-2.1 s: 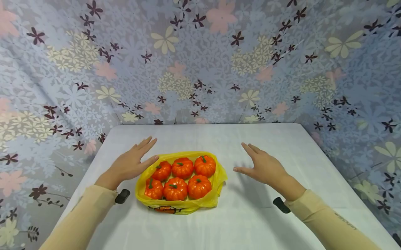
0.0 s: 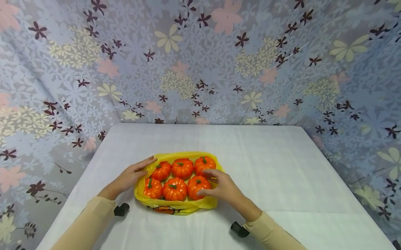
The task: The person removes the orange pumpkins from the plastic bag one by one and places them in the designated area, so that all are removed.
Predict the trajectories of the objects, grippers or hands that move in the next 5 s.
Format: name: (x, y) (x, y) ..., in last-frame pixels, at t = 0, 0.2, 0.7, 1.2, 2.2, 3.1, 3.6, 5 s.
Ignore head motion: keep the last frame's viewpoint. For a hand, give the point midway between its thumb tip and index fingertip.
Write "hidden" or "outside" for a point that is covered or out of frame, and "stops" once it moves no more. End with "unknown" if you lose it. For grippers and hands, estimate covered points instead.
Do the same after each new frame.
small orange pumpkin: (199, 187) (199, 187) (199, 188) (199, 188) (209, 172) (247, 159) (262, 161) (290, 164)
right hand: (204, 182) (204, 183) (202, 188) (202, 188) (214, 172) (252, 158) (267, 159) (296, 161)

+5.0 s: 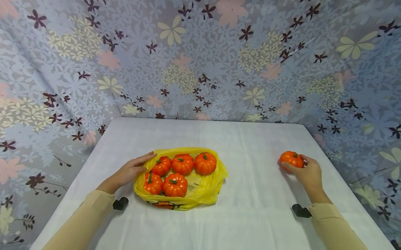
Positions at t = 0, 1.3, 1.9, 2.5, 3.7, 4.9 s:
right hand: (297, 158) (290, 144) (253, 147) (230, 153) (209, 163) (209, 158)

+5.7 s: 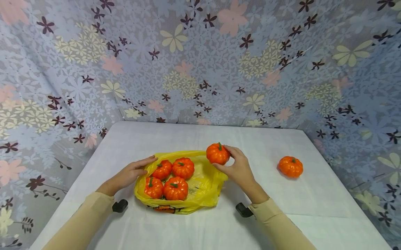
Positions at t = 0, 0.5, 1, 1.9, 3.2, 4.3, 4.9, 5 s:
small orange pumpkin: (217, 154) (234, 153) (246, 157) (265, 161) stops
right hand: (222, 155) (239, 154) (251, 157) (269, 162) (269, 161) (250, 151) (238, 154) (236, 155)

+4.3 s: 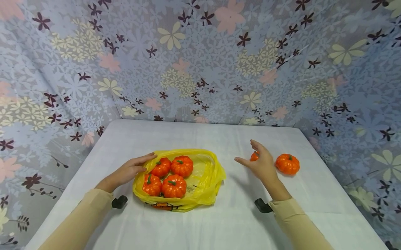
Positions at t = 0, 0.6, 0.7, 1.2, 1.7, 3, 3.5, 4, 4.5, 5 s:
right hand: (248, 149) (235, 151) (233, 152) (222, 157) (211, 162) (188, 174) (183, 180) (179, 188) (178, 189) (180, 183)

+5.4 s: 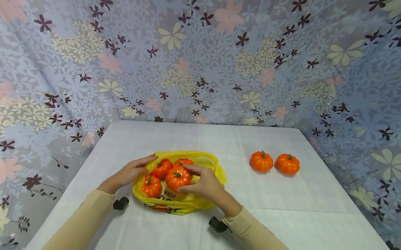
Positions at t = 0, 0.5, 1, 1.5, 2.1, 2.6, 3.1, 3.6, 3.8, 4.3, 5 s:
small orange pumpkin: (178, 178) (188, 170) (206, 160) (224, 156) (235, 156) (237, 158) stops
right hand: (185, 176) (196, 168) (213, 159) (231, 155) (241, 155) (243, 156) (244, 157) (243, 153) (242, 150) (230, 150) (211, 157)

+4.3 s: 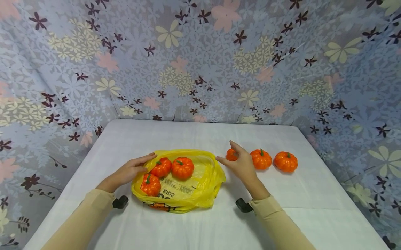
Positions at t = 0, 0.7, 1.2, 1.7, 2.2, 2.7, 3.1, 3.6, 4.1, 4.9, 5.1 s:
small orange pumpkin: (182, 168) (182, 168) (182, 168) (182, 168) (182, 168) (182, 168) (181, 168) (180, 166) (187, 163) (208, 161) (217, 161)
right hand: (228, 149) (209, 155) (199, 160) (193, 164) (189, 168) (189, 167) (188, 167) (187, 165) (194, 162) (216, 160) (224, 161)

